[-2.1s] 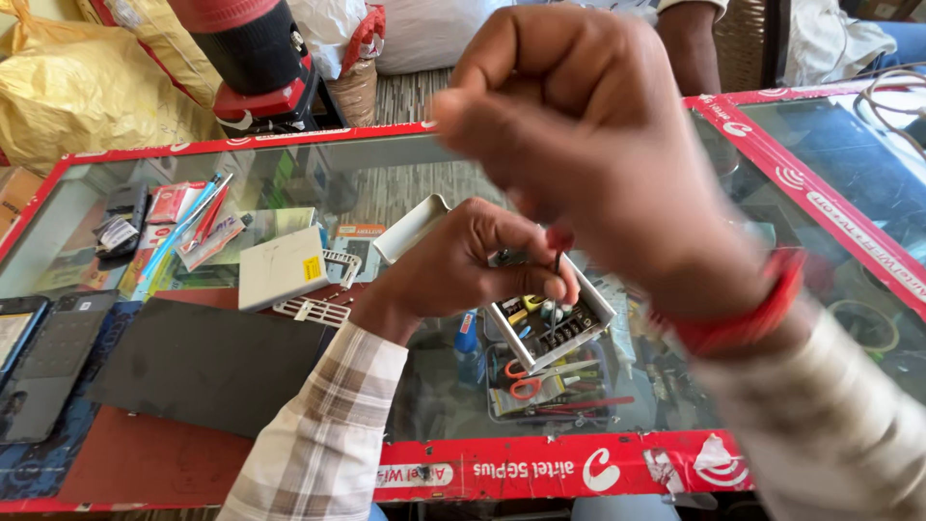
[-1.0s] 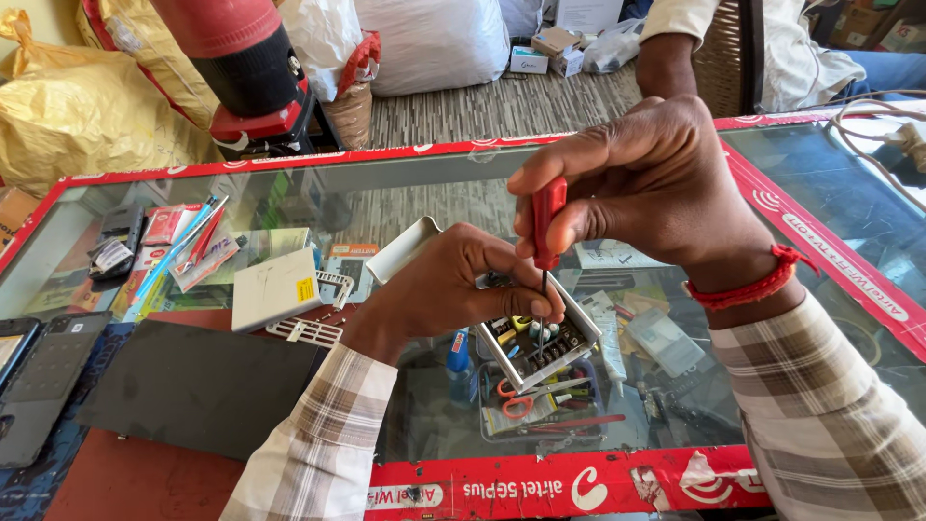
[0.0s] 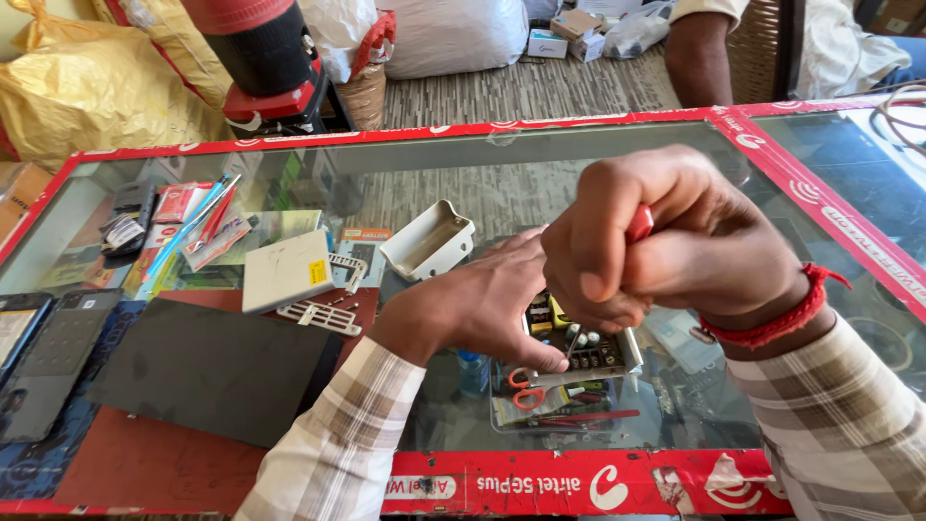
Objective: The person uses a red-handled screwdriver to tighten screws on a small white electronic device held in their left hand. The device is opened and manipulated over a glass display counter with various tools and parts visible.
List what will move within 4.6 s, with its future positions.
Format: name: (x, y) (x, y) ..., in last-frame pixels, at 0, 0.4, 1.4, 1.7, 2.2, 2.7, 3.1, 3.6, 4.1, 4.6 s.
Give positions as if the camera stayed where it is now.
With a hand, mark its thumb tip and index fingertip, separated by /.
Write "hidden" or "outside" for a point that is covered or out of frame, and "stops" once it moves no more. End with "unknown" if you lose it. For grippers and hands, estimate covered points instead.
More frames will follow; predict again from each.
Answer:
red-handled screwdriver: (622, 255) (632, 279) (617, 248) (626, 252) (574, 231) (627, 235) (569, 257) (527, 252) (587, 191) (616, 181)
small white open-cased electronic device: (579, 330) (556, 326) (579, 328) (579, 325) (567, 329) (576, 326) (577, 329) (574, 329) (589, 327) (566, 300)
left hand: (564, 378)/(600, 252) (557, 379)/(586, 267) (550, 416)/(595, 263) (548, 414)/(576, 257) (543, 408)/(567, 269) (546, 417)/(584, 266) (548, 414)/(567, 307) (549, 413)/(573, 307) (547, 407)/(575, 263) (528, 385)/(549, 239)
right hand: (621, 254)/(610, 287) (684, 243)/(697, 323) (653, 154)/(588, 223) (655, 172)/(686, 249) (587, 113)/(572, 194) (667, 153)/(693, 240) (569, 152)/(612, 233) (499, 152)/(534, 220) (601, 75)/(577, 172) (665, 50)/(634, 141)

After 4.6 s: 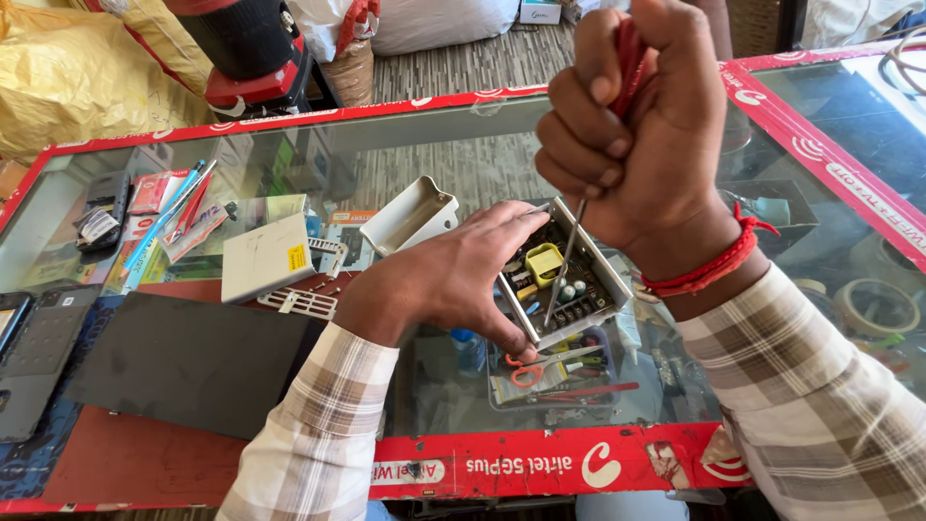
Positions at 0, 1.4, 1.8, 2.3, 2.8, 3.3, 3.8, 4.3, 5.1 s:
red-handled screwdriver: (600, 145) (573, 179) (557, 203) (543, 231) (547, 209) (556, 181) (541, 198) (543, 206) (525, 225)
small white open-cased electronic device: (558, 275) (554, 281) (551, 287) (546, 297) (548, 292) (551, 283) (550, 286) stops
left hand: (521, 363)/(539, 212) (525, 364)/(552, 211) (519, 354)/(546, 239) (516, 342)/(528, 281) (506, 338)/(532, 268) (517, 345)/(550, 210) (515, 339)/(544, 232) (518, 341)/(548, 235) (510, 341)/(524, 266)
right hand: outside/(617, 99) (605, 25)/(576, 146) (583, 83)/(557, 199) (564, 154)/(539, 245) (586, 92)/(538, 217) (593, 51)/(545, 134) (577, 72)/(492, 132) (569, 109)/(507, 155) (552, 140)/(483, 167)

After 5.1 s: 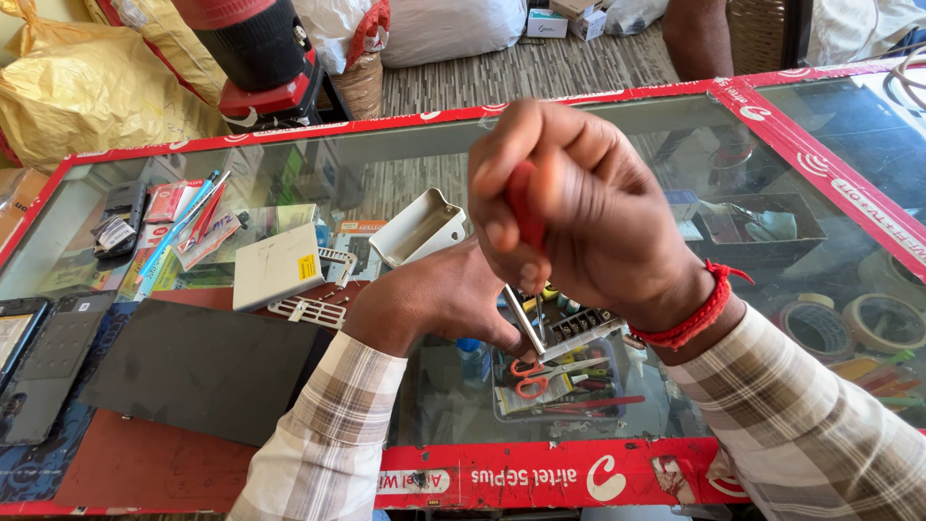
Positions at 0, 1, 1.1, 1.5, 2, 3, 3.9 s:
red-handled screwdriver: (532, 239) (515, 229) (517, 244) (515, 253) (527, 248) (519, 247) (671, 133)
small white open-cased electronic device: (556, 302) (555, 303) (555, 302) (554, 303) (557, 304) (556, 302) (566, 286)
left hand: (515, 352)/(530, 277) (529, 353)/(544, 295) (524, 356)/(513, 304) (520, 354)/(494, 306) (520, 352)/(519, 311) (522, 355)/(498, 304) (535, 381)/(552, 217)
right hand: (560, 158)/(492, 182) (580, 161)/(469, 175) (537, 170)/(469, 186) (530, 191)/(469, 201) (542, 196)/(499, 182) (517, 193)/(484, 194) (767, 10)/(719, 25)

